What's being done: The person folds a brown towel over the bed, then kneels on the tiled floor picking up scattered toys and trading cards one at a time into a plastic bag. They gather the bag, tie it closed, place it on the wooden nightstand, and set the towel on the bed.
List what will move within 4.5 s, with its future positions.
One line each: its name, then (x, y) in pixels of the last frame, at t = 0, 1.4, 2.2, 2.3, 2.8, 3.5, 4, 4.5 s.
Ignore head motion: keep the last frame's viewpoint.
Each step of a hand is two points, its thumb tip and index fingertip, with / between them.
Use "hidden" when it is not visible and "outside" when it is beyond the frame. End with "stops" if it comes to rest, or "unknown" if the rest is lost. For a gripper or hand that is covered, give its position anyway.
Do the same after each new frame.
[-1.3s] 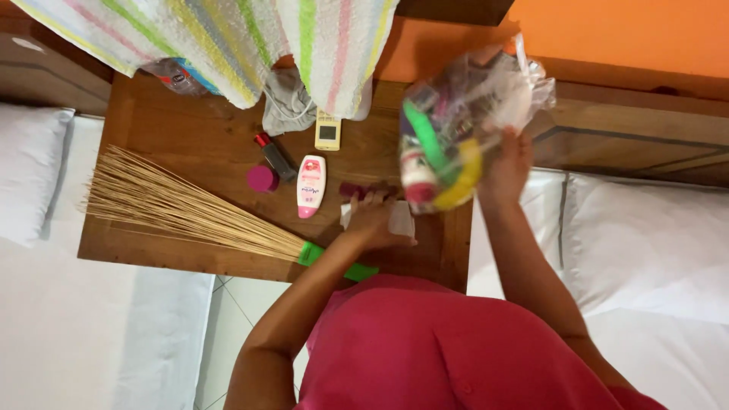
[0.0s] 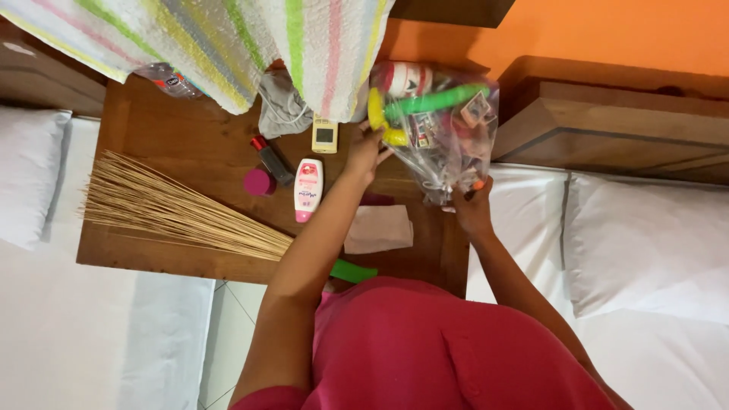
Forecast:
clear plastic bag of toys: (435, 128) (420, 113) (425, 115) (410, 134) (410, 134) (410, 134) (410, 134) hidden
left hand: (383, 127)/(379, 121) (357, 94)/(333, 79) (354, 128)/(314, 106) (355, 168)/(322, 138) (290, 283)/(275, 270) (274, 356)/(270, 341) outside outside
right hand: (453, 186)/(476, 170) (475, 125)/(481, 104) (497, 144)/(509, 131) (486, 171)/(500, 158) (368, 251)/(369, 231) (368, 278)/(379, 258) outside outside

